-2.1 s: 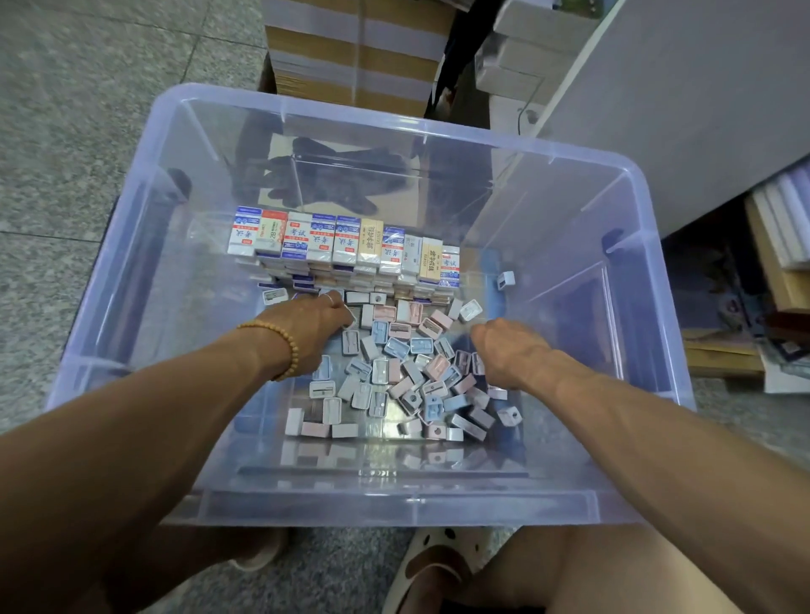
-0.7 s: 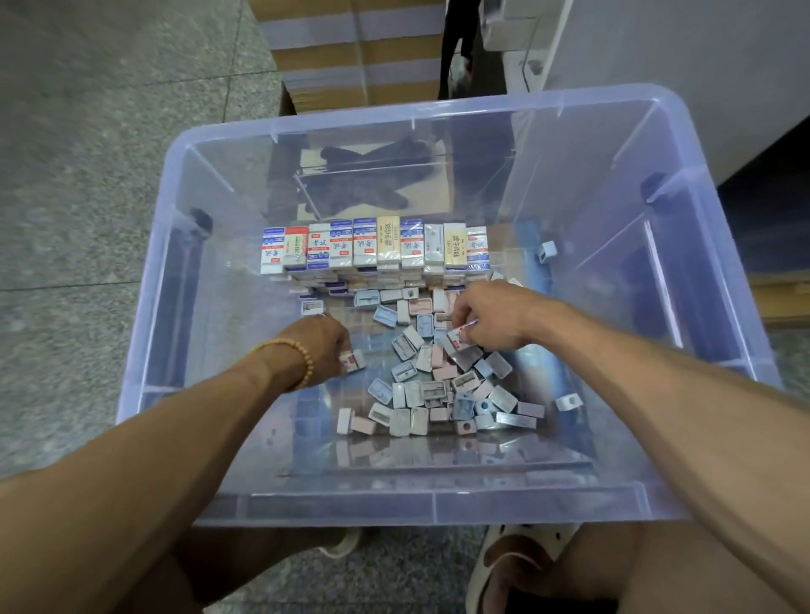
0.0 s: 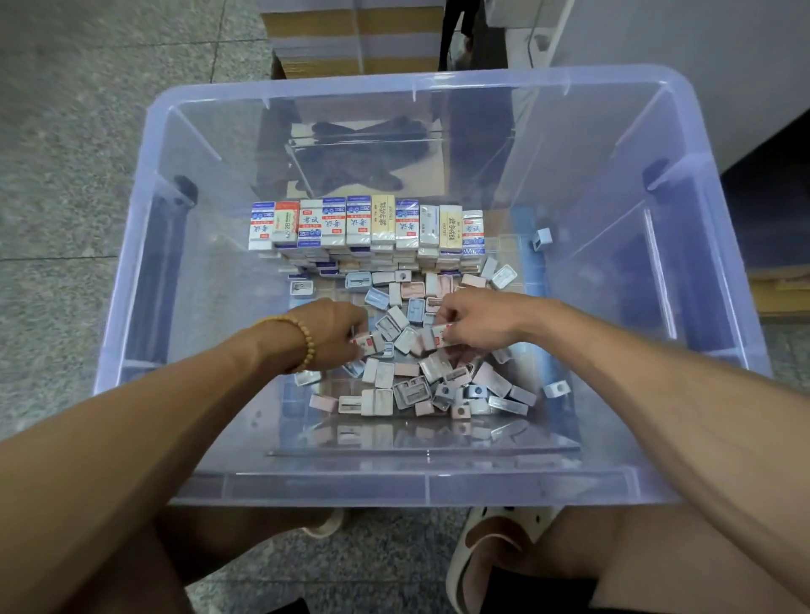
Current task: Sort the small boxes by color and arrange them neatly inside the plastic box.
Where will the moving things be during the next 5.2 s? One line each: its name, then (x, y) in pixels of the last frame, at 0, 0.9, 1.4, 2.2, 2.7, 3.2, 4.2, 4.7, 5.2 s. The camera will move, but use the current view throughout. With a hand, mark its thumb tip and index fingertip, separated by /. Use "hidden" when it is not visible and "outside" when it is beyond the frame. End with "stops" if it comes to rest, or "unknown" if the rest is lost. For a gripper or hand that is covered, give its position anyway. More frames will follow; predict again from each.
white, red and blue boxed eraser: (443, 334) (496, 311) (453, 333) (442, 250) (448, 226) (462, 223) (455, 223) stops
white, red and blue boxed eraser: (367, 343) (390, 343) (383, 354) (374, 311) (385, 272) (428, 229) (431, 222) stops
left hand: (364, 345)/(356, 340) (393, 340)/(384, 334) (386, 348)/(383, 341) (373, 315)/(361, 311) (385, 283)/(379, 275) (437, 242)/(437, 208) (422, 304)/(409, 304) (299, 396)/(293, 395) (308, 380)/(297, 370)
right hand: (453, 335)/(450, 339) (518, 307)/(498, 314) (462, 324)/(447, 325) (441, 256)/(450, 256) (439, 216)/(448, 237) (462, 229)/(464, 245) (523, 305)/(523, 276) (504, 327)/(502, 305) (404, 359)/(393, 322)

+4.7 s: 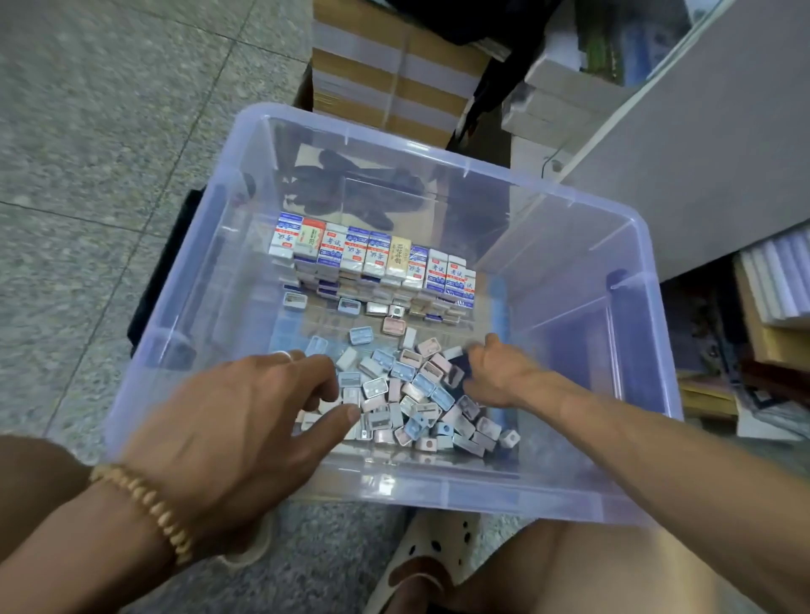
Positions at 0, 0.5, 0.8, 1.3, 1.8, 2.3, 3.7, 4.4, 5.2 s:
white eraser with barcode: hidden hidden hidden hidden hidden hidden hidden (445, 418) (493, 319)
left hand: (361, 409)/(326, 407) (354, 395)/(326, 384) (363, 387)/(335, 375) (366, 334)/(349, 310) (345, 374)/(347, 334) (349, 404)/(381, 333) (392, 390)/(405, 356) (374, 382)/(380, 356) (420, 382)/(411, 347)
right hand: (473, 376)/(472, 357) (383, 389)/(375, 352) (374, 379)/(369, 330) (387, 390)/(365, 364) (414, 376)/(384, 335) (435, 416)/(430, 375) (487, 449)/(460, 449) (445, 417)/(450, 420) (495, 319)/(500, 320)

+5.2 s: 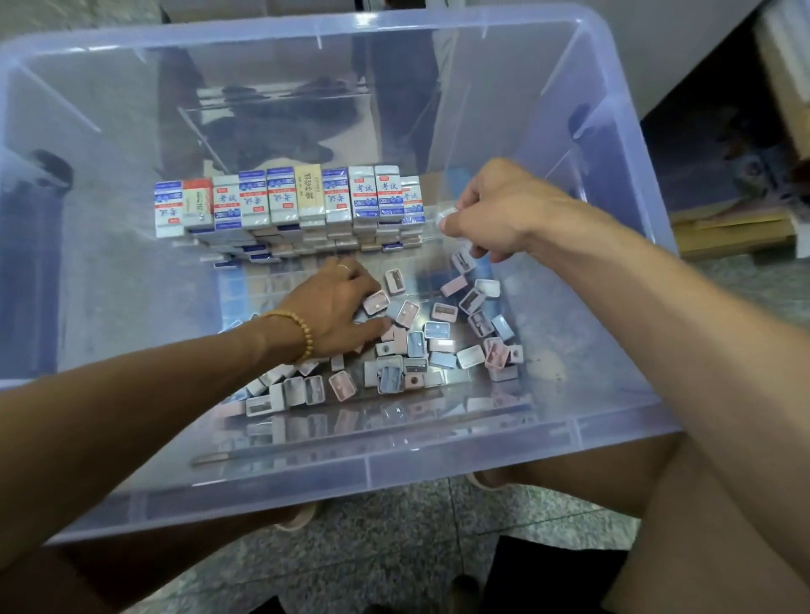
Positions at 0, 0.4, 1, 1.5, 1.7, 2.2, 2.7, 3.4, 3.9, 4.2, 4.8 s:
white eraser with barcode: (447, 223) (441, 188) (411, 191) (408, 189) (405, 188) (413, 176) (446, 132) (432, 145) (324, 192) (334, 206) (337, 189)
left hand: (393, 320)/(378, 284) (455, 352)/(489, 309) (299, 345)/(317, 294) (297, 318)/(293, 301) (283, 319)/(269, 288) (339, 327)/(324, 296) (447, 313)/(440, 280) (459, 278)/(467, 265) (332, 221)/(321, 218) (302, 238)/(311, 247) (208, 273)/(240, 309)
right hand: (446, 222)/(457, 222) (449, 190)/(448, 182) (421, 194)/(418, 189) (421, 193)/(417, 187) (413, 191)/(413, 186) (415, 180)/(421, 180) (425, 119)/(442, 135) (409, 156)/(420, 133) (324, 217)/(317, 168) (334, 246)/(323, 181) (335, 202)/(333, 164)

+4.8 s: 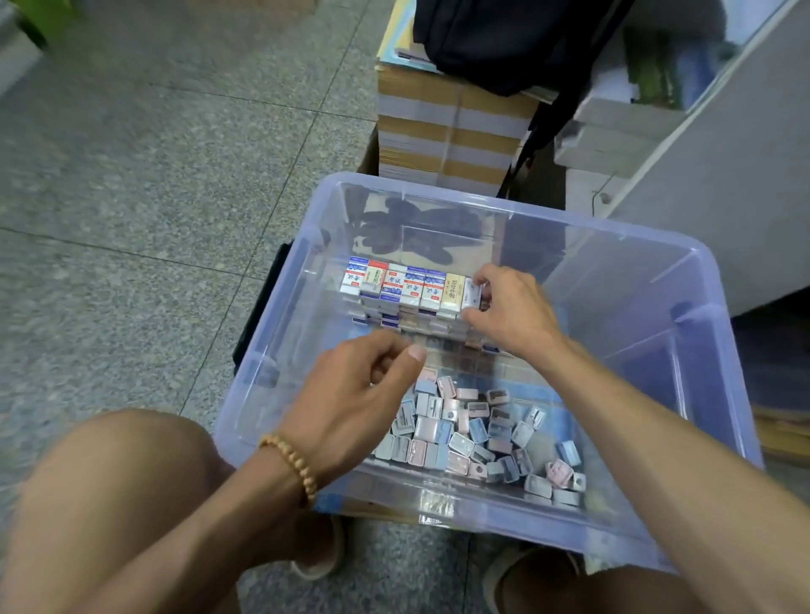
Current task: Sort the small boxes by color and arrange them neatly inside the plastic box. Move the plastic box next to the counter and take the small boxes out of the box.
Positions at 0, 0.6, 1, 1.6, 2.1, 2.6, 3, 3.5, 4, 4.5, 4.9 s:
clear plastic storage bin: (494, 365) (494, 365) (494, 365) (494, 365) (498, 351) (487, 360) (501, 393) outside outside outside outside
left hand: (419, 342)/(418, 369) (379, 378)/(398, 385) (491, 342)/(483, 368) (788, 365)/(756, 429) (522, 545)/(520, 539) (518, 491)/(484, 505) outside unknown
right hand: (467, 306)/(474, 280) (493, 291)/(496, 294) (548, 244)/(547, 249) outside (456, 155)/(452, 173) (432, 192)/(450, 212) (405, 208)/(419, 234) outside unknown

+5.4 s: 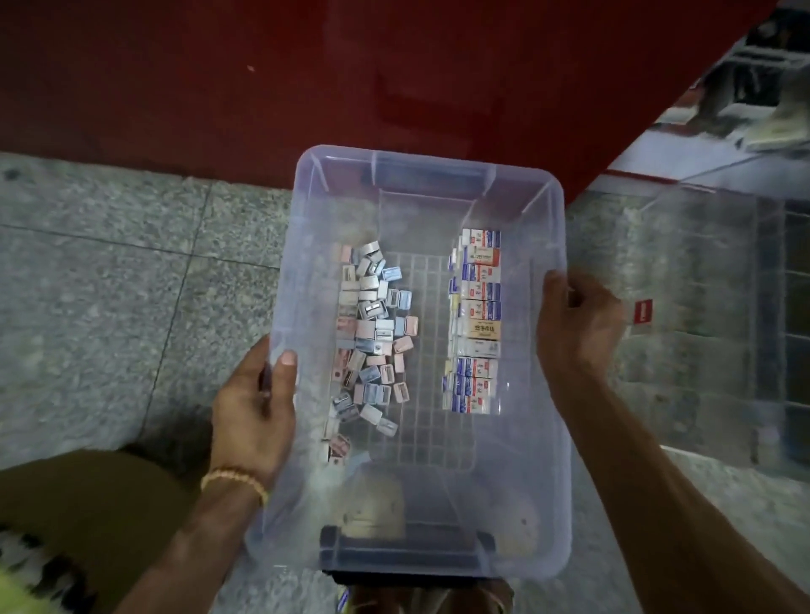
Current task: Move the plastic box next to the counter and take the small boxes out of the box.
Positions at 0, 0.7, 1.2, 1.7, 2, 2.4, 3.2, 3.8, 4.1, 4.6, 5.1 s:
clear plastic storage bin: (420, 365) (397, 346) (399, 350) (399, 350) (399, 350) (399, 350) (413, 322) (408, 324) (408, 321) (407, 325) (385, 354)
left hand: (286, 354)/(293, 332) (276, 328)/(275, 311) (246, 333)/(258, 327) (176, 91)/(242, 138) (232, 125)/(266, 148) (280, 217)/(285, 191) (294, 234)/(290, 191) (296, 235)/(295, 194) (294, 235)/(293, 193) (296, 235)/(294, 193) (288, 193)/(298, 188)
right hand: (560, 269)/(542, 295) (519, 265)/(506, 285) (498, 170)/(483, 178) outside/(455, 5) (422, 94)/(413, 84) (394, 244)/(394, 265) (359, 302)/(385, 292) (360, 302)/(383, 296) (347, 310)/(372, 305) (358, 293)/(377, 295) (385, 256)/(374, 270)

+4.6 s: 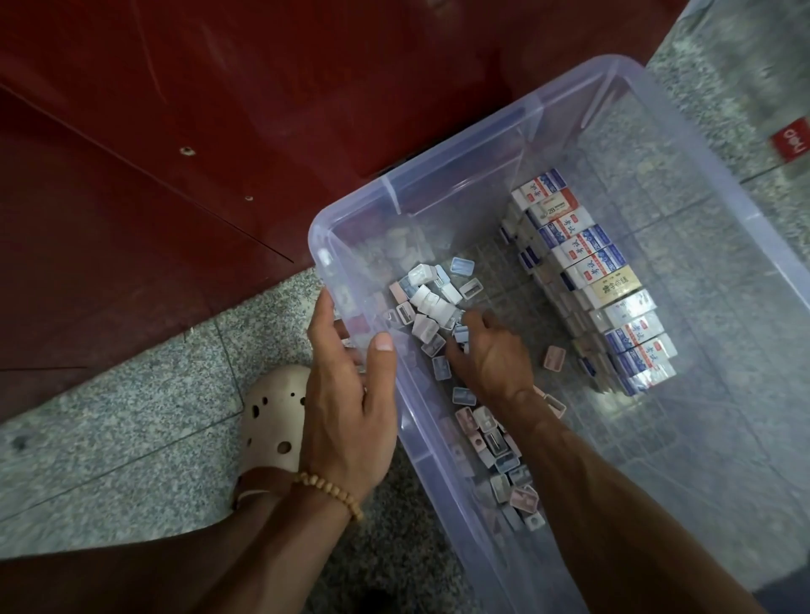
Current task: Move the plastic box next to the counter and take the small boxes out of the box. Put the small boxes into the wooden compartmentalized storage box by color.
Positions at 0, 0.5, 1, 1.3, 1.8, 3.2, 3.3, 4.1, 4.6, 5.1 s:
handful of pastel pencil sharpeners: (466, 337) (509, 338) outside hidden hidden hidden hidden hidden hidden hidden
left hand: (387, 332)/(337, 277) (371, 291)/(371, 271) (710, 110)/outside unknown
right hand: (448, 334)/(467, 322) (493, 280)/(484, 303) unknown

